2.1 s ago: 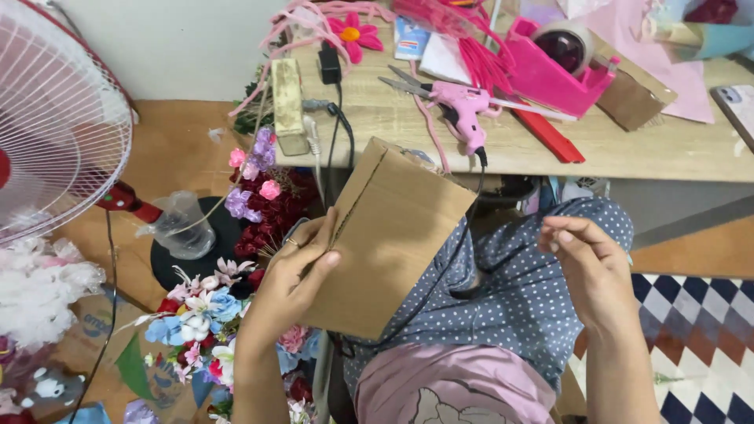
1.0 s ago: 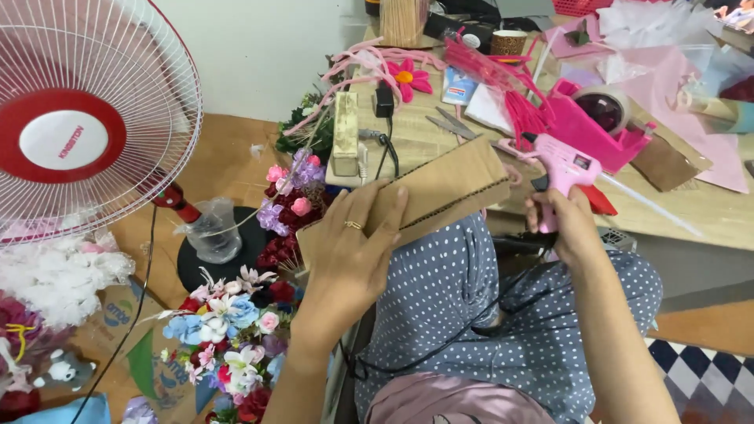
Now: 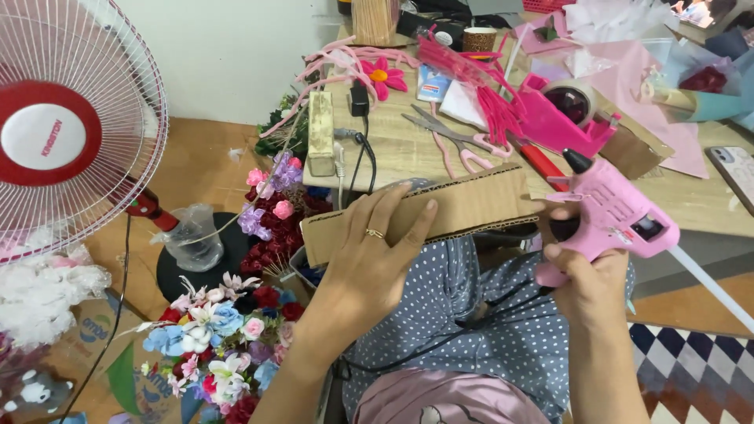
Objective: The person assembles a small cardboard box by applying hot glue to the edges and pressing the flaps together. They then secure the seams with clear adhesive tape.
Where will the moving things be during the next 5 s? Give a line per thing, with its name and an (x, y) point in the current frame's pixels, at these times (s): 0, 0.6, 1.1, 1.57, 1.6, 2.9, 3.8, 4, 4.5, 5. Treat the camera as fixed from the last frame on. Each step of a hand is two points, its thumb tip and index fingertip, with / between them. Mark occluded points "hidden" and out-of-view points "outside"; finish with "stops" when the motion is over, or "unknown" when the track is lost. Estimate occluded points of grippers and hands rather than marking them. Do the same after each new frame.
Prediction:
brown cardboard box: (422, 217) (425, 223) (426, 226) (424, 229) (424, 229) (427, 237) stops
pink hot glue gun: (610, 214) (618, 240) (623, 273) (609, 293) (623, 293) (570, 323) (577, 317) (589, 316) (594, 318) (602, 317)
left hand: (410, 254)/(439, 201) (432, 253)/(448, 195) (436, 258)/(433, 195) (434, 262)/(428, 203) (434, 261)/(428, 203) (442, 270)/(442, 212) (446, 269)/(445, 214) stops
right hand: (554, 255)/(568, 212) (566, 279)/(577, 242) (565, 298)/(581, 247) (566, 308)/(580, 249) (570, 304)/(585, 255) (570, 333)/(568, 307) (588, 330)/(594, 307) (599, 333)/(600, 306) (599, 334)/(595, 305) (599, 323)/(604, 308)

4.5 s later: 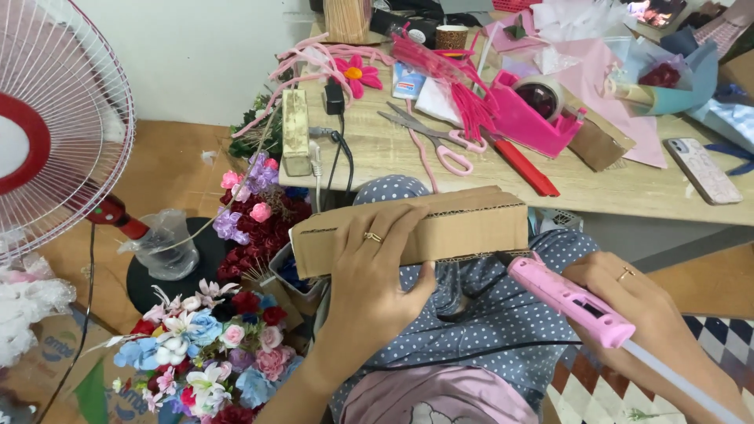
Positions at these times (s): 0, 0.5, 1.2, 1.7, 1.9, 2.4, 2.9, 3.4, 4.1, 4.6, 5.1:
brown cardboard box: (410, 233) (411, 232) (411, 234) (413, 233) (413, 234) (412, 234) (365, 207) (313, 217) (366, 218) (380, 224) (379, 224)
pink hot glue gun: (568, 302) (574, 300) (590, 299) (596, 297) (599, 297) (607, 294) (580, 215) (426, 135) (415, 143) stops
left hand: (426, 266)/(424, 207) (429, 267)/(426, 211) (429, 269)/(427, 212) (430, 269)/(427, 212) (430, 268)/(427, 213) (427, 269)/(426, 212) (325, 251)/(310, 195) (276, 258)/(259, 209) (368, 253)/(355, 194) (390, 255)/(379, 193) (388, 255)/(380, 195)
right hand: (573, 316)/(568, 290) (572, 306)/(576, 292) (590, 316)/(592, 299) (596, 317)/(592, 300) (600, 320)/(595, 301) (610, 324)/(595, 291) (588, 249)/(576, 214) (440, 146)/(442, 142) (495, 215)/(476, 185) (488, 229)/(493, 220) (483, 230)/(491, 225)

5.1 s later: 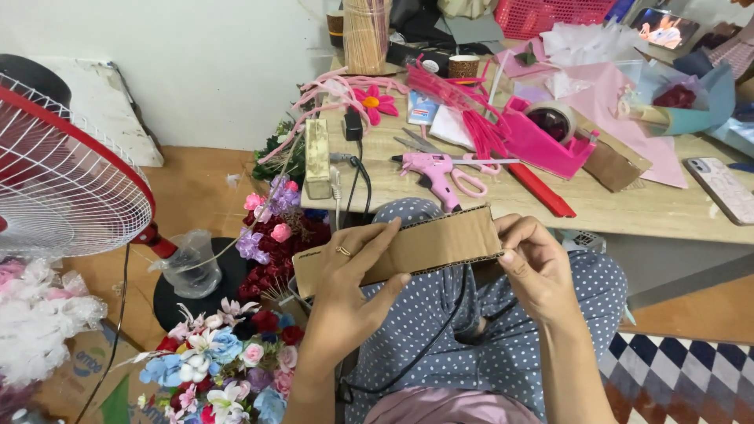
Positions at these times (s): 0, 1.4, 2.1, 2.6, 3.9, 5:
brown cardboard box: (398, 251) (402, 251) (408, 255) (414, 258) (425, 271) (425, 272)
left hand: (408, 282)/(400, 224) (431, 288)/(405, 226) (433, 270)/(415, 228) (442, 271)/(426, 230) (460, 288)/(454, 245) (460, 288)/(453, 247)
right hand: (501, 258)/(509, 252) (503, 254)/(503, 248) (509, 258)/(510, 253) (515, 260)/(515, 255) (525, 278)/(524, 272) (525, 278)/(525, 273)

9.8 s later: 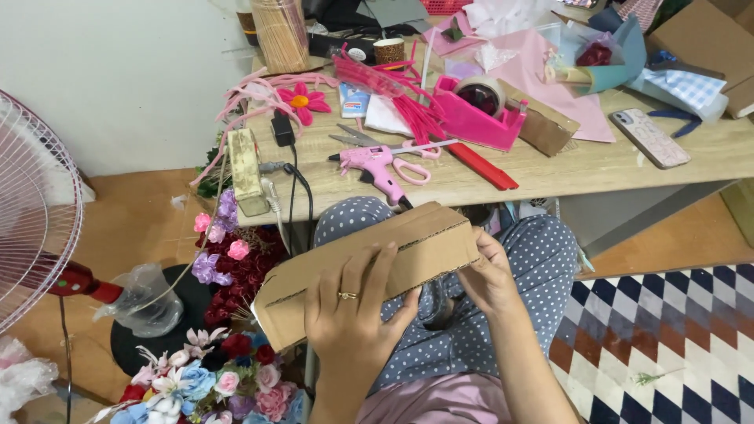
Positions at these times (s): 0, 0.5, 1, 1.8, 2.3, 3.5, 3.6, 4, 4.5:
brown cardboard box: (366, 272) (351, 265) (344, 259) (344, 258) (346, 257) (400, 262) stops
pink tape dispenser: (476, 113) (476, 113) (476, 113) (476, 113) (478, 108) (500, 130) (501, 130) (500, 134) (508, 132)
red utility knife: (482, 166) (482, 166) (480, 162) (464, 152) (472, 157) stops
left hand: (406, 284)/(387, 244) (384, 277)/(346, 242) (374, 270)/(333, 235) (375, 269)/(333, 237) (377, 271)/(335, 237) (444, 278)/(432, 231) stops
right hand: (469, 258)/(465, 246) (505, 211)/(502, 208) (497, 180)/(499, 167) (481, 172)/(484, 157) (512, 133)/(526, 107) (537, 134)/(538, 146) (534, 133)/(536, 146) (537, 137)/(541, 142) (552, 158)/(553, 165)

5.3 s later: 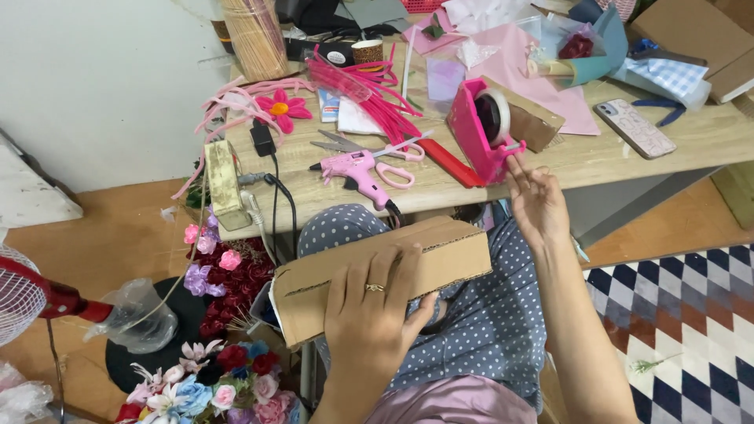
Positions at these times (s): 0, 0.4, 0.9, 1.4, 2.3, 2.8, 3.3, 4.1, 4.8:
brown cardboard box: (381, 277) (380, 276) (380, 275) (380, 276) (361, 235) (372, 274) (379, 283) (383, 285) (374, 279)
strip of clear tape: (511, 159) (510, 161) (500, 190) (509, 185) (512, 224) (514, 254) (484, 267) (482, 261) (493, 264)
left hand: (426, 289)/(411, 243) (425, 291)/(409, 244) (424, 292)/(410, 244) (424, 289)/(408, 243) (414, 238)/(380, 191) (418, 279)/(398, 240) (426, 299)/(411, 260) (432, 305)/(419, 265) (418, 289)/(399, 249)
right hand: (536, 173)/(541, 182) (538, 182)/(542, 191) (517, 198)/(517, 205) (516, 179)/(521, 176) (524, 193)/(524, 190) (522, 256)/(522, 259) (494, 269)/(497, 280) (488, 263)/(508, 298) (532, 273)/(515, 262)

